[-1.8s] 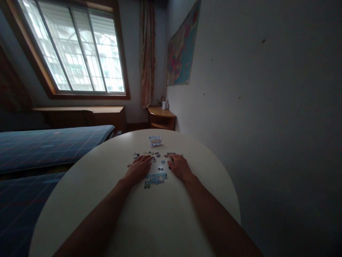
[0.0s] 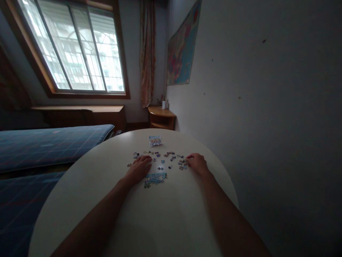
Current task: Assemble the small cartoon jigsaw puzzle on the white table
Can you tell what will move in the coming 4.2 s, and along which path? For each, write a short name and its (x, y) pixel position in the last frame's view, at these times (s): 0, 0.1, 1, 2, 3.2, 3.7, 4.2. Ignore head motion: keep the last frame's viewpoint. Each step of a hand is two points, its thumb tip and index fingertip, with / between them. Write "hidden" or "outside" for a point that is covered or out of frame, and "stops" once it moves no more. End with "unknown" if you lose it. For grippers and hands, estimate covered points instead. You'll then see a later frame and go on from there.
small blue patterned jigsaw piece: hidden hidden hidden hidden (181, 163) (181, 164) (162, 170)
left hand: (150, 165)/(153, 161) (150, 165)/(152, 161) (150, 165)/(152, 161) (150, 165)/(152, 161) (150, 165)/(152, 161) (150, 165)/(152, 161) (153, 171)/(155, 161)
right hand: (188, 159)/(187, 159) (188, 159)/(188, 159) (175, 162)/(172, 158) (181, 162)/(182, 160) (185, 168)/(185, 165) (182, 168)/(181, 164) (163, 173)/(162, 171)

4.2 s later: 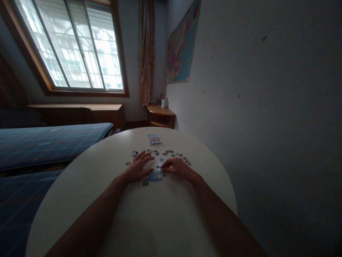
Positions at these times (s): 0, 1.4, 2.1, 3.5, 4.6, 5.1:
right hand: (162, 171)/(161, 170) (161, 173)/(157, 174) (159, 174)/(159, 172) (192, 159)/(192, 160) (179, 165)/(182, 165) (169, 164)/(174, 159)

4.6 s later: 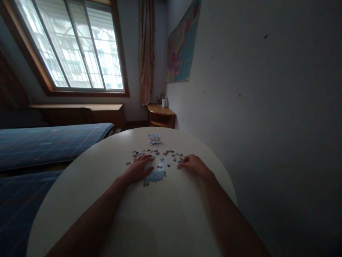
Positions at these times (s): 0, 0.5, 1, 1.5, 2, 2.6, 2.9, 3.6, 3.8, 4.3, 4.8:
left hand: (152, 168)/(154, 160) (152, 167)/(155, 161) (154, 170)/(161, 166) (163, 172)/(170, 169) (161, 169)/(166, 166) (160, 167)/(165, 165) (159, 166)/(165, 166) (160, 165)/(164, 165) (160, 166)/(165, 164) (161, 168)/(165, 164) (160, 173)/(165, 164)
right hand: (180, 165)/(183, 164) (169, 164)/(175, 158) (184, 157)/(182, 156) (180, 160)/(185, 154) (181, 165)/(181, 160) (187, 160)/(185, 158) (184, 156)/(183, 155) (176, 159)/(175, 159) (176, 162)/(174, 157) (177, 163)/(177, 161) (175, 164)/(175, 163)

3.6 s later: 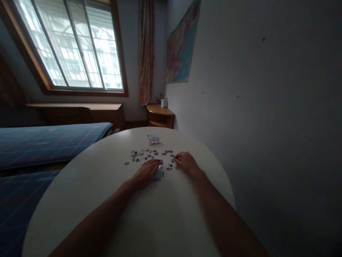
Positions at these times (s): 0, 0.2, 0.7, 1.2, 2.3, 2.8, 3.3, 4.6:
small pale multicolored jigsaw piece: (177, 168) (177, 168) (177, 168) (177, 168) (171, 179) (166, 183) (163, 180) (165, 179)
left hand: (159, 165)/(163, 165) (159, 166)/(164, 165) (160, 168)/(163, 164) (159, 173)/(164, 164) (160, 174)/(163, 164) (155, 178)/(160, 175) (155, 182)/(160, 177) (155, 182)/(160, 178)
right hand: (175, 159)/(174, 159) (175, 162)/(173, 158) (176, 163)/(176, 161) (174, 164)/(174, 163) (173, 181)/(171, 178) (170, 182)/(167, 181) (163, 186)/(164, 179) (168, 181)/(167, 180)

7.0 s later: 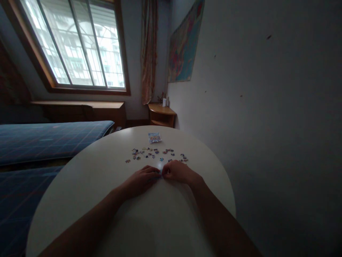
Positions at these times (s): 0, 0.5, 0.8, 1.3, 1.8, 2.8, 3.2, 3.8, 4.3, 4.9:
left hand: (156, 180)/(163, 178) (157, 180)/(164, 179) (154, 180)/(159, 173) (145, 185)/(147, 172) (132, 162)/(132, 155) (139, 161)/(139, 152) (139, 160)/(140, 156) (142, 161)/(146, 156) (145, 164)/(150, 163) (147, 164)/(150, 164)
right hand: (166, 176)/(162, 176) (167, 174)/(162, 175) (166, 172)/(163, 172) (166, 170)/(164, 168) (168, 164)/(169, 156) stops

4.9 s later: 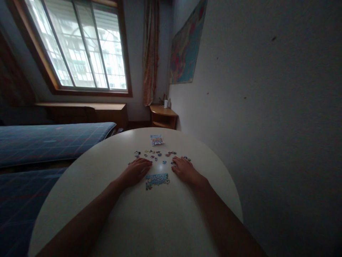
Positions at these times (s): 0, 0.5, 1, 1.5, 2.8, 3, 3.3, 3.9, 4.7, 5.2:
right hand: (172, 168)/(173, 160) (173, 167)/(172, 161) (170, 159)/(171, 152) (169, 159)/(169, 154) (178, 162)/(175, 157) (180, 162)/(178, 157) (178, 161)/(175, 159) (175, 164)/(176, 160) (176, 161)/(176, 158) (182, 159)/(177, 155)

